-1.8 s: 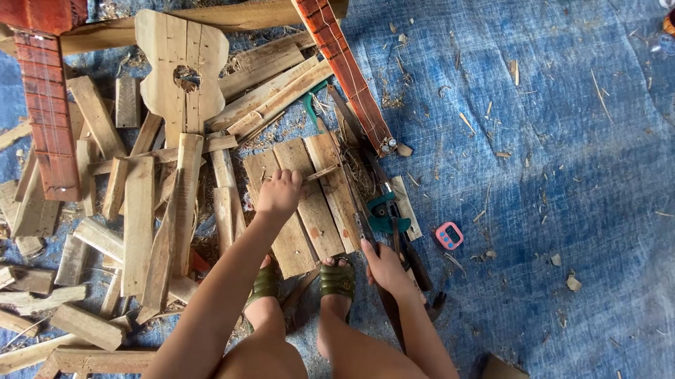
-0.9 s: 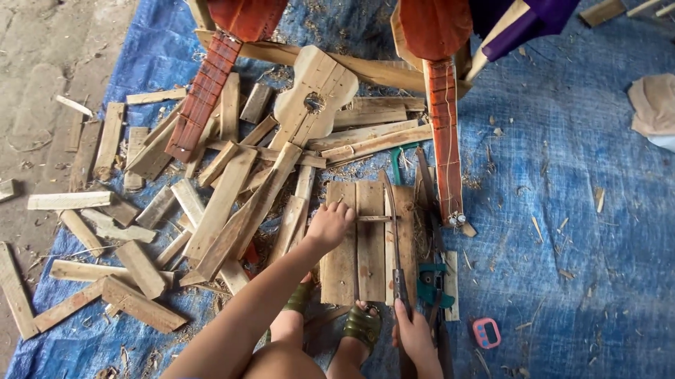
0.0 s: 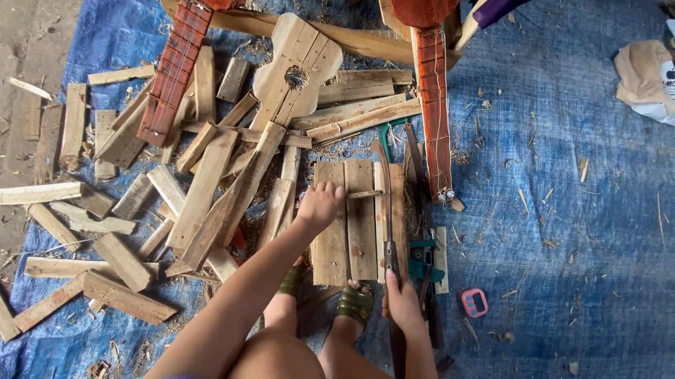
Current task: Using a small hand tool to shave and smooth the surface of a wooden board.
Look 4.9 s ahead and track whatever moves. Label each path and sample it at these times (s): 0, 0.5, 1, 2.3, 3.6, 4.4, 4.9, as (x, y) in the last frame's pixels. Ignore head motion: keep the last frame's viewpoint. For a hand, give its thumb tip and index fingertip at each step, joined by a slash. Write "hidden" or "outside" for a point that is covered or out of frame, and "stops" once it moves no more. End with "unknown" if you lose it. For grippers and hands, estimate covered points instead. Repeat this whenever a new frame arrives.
curved machete with long dark handle: (389, 245) (398, 246) (379, 239) (381, 221) (382, 200) (388, 225) (414, 243)
short notched wooden slat: (344, 197) (347, 195) (330, 178) (329, 177) (316, 188) (318, 191) (359, 158)
left hand: (340, 200)/(333, 195) (338, 199)/(334, 193) (324, 190)/(322, 181) (319, 188)/(320, 185) (298, 194)/(303, 191) (316, 198)/(304, 204) (362, 158)/(349, 163)
right hand: (390, 272)/(383, 289) (398, 275)/(388, 291) (380, 268)/(376, 280) (382, 244)/(389, 264) (376, 233)/(388, 241) (381, 256)/(385, 276) (391, 273)/(387, 273)

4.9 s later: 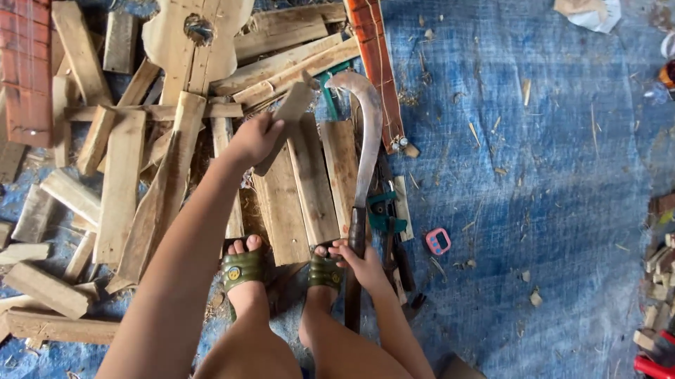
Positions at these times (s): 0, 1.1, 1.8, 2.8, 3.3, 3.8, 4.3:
curved machete with long dark handle: (359, 208) (345, 231) (372, 247) (377, 213) (368, 222) (372, 228) (372, 228)
short notched wooden slat: (283, 124) (289, 123) (226, 165) (231, 213) (241, 218) (245, 218) (251, 221)
left hand: (285, 125)/(272, 132) (285, 118)/(284, 125) (224, 168)/(230, 181) (238, 216)/(240, 223) (253, 221)/(250, 234) stops
right hand: (340, 245)/(337, 244) (335, 275)/(332, 258) (365, 284)/(363, 282) (375, 239)/(376, 240) (363, 246)/(372, 248) (328, 251)/(340, 235) (318, 259)/(329, 235)

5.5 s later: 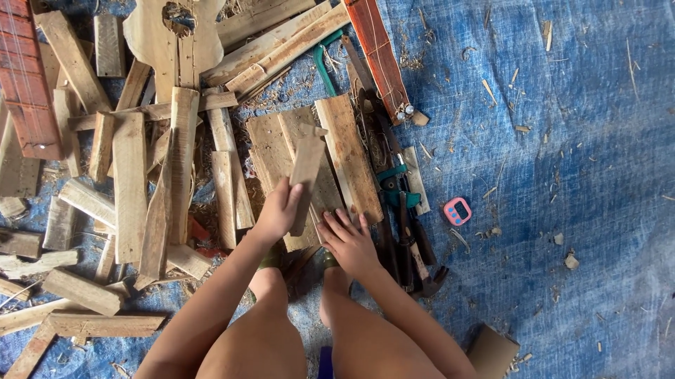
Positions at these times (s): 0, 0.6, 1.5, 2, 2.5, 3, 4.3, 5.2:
short notched wooden slat: (304, 179) (322, 181) (324, 168) (321, 170) (240, 188) (247, 187) (304, 168) (315, 157)
left hand: (306, 186)/(302, 184) (326, 190)/(310, 186) (325, 180)/(309, 177) (323, 177)/(309, 177) (238, 192)/(238, 206) (247, 190)/(247, 202) (296, 174)/(297, 168) (304, 172)/(302, 158)
right hand: (320, 242)/(316, 223) (321, 241)/(319, 219) (321, 240)/(325, 217) (317, 241)/(321, 218) (297, 186)/(302, 165) (298, 187)/(298, 164) (383, 242)/(398, 237) (391, 237)/(394, 239)

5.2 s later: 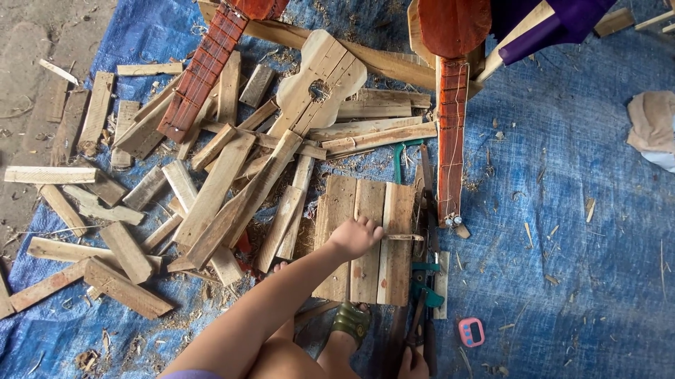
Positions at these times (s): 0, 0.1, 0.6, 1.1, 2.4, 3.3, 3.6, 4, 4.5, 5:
curved machete with long dark handle: (411, 288) (411, 288) (411, 288) (411, 288) (427, 299) (426, 288) (418, 289) (428, 284) (414, 290) (404, 279)
short notched wooden slat: (382, 236) (382, 236) (383, 235) (388, 246) (383, 240) (380, 239) (378, 239) (379, 240) (374, 238) (360, 227)
left hand: (367, 244)/(371, 232) (366, 242)/(369, 233) (368, 245)/(371, 232) (367, 249)/(374, 241) (367, 242)/(368, 239) (364, 242)/(365, 240) (365, 241)/(366, 237) (363, 240)/(365, 238) (364, 238)/(366, 237) (349, 232)/(353, 223)
right hand: (408, 348)/(409, 352) (405, 349)/(407, 351) (405, 346)/(410, 354) (439, 355)/(430, 348) (408, 334)/(409, 330) (414, 315)/(411, 326) (401, 309)/(411, 322) (421, 313)/(419, 327) (405, 308)/(397, 329) (393, 309)/(385, 317)

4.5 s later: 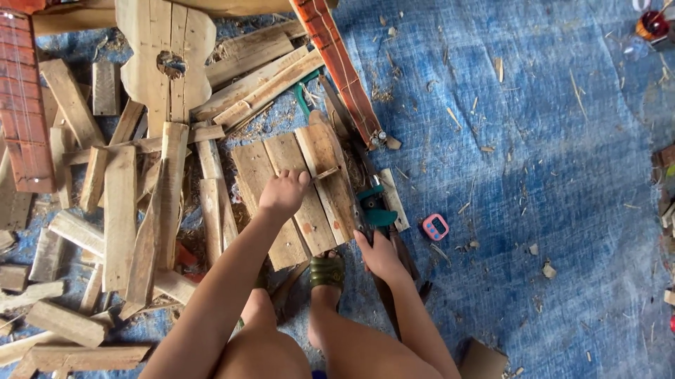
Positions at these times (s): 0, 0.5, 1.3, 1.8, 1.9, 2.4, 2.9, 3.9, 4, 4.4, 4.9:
curved machete with long dark handle: (358, 213) (343, 209) (330, 204) (328, 204) (327, 203) (329, 204) (328, 204) (331, 204) stops
short notched wooden slat: (306, 181) (285, 179) (277, 187) (275, 187) (274, 186) (276, 188) (275, 187) (282, 186) (282, 186) (282, 183) (285, 181)
left hand: (297, 187)/(299, 184) (277, 190)/(277, 179) (272, 196)/(268, 190) (270, 197)/(266, 189) (271, 195)/(267, 188) (273, 198)/(268, 190) (270, 198)/(269, 189) (283, 191)/(278, 186) stops
right hand: (358, 231)/(362, 251) (348, 237)/(346, 248) (340, 226)/(341, 237) (337, 226)/(339, 237) (336, 226)/(338, 237) (338, 226)/(340, 237) (337, 227)/(339, 237) (336, 229)/(346, 243) (339, 230)/(350, 243) (344, 231)/(355, 245) (341, 231)/(351, 251)

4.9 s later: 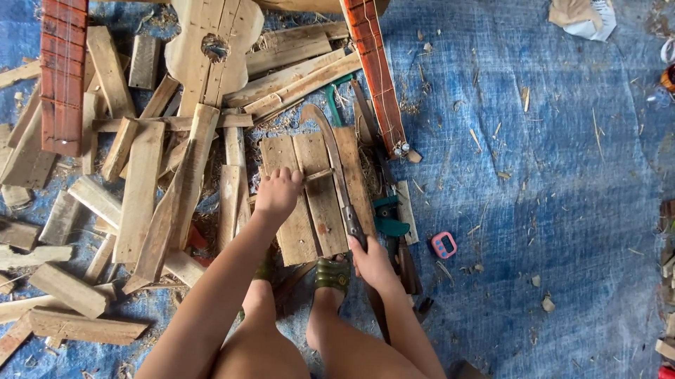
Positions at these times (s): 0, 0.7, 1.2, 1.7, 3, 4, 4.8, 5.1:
curved machete with long dark handle: (348, 210) (348, 203) (353, 191) (350, 201) (349, 206) (346, 209) (339, 200) (356, 181)
short notched wooden slat: (297, 182) (297, 178) (297, 176) (294, 179) (289, 176) stops
right hand: (349, 237)/(355, 258) (350, 229)/(355, 244) (347, 223)/(365, 223) (351, 227)/(357, 241) (351, 233)/(361, 242) (345, 233)/(354, 249) (343, 226)/(349, 243) (355, 216)/(370, 217)

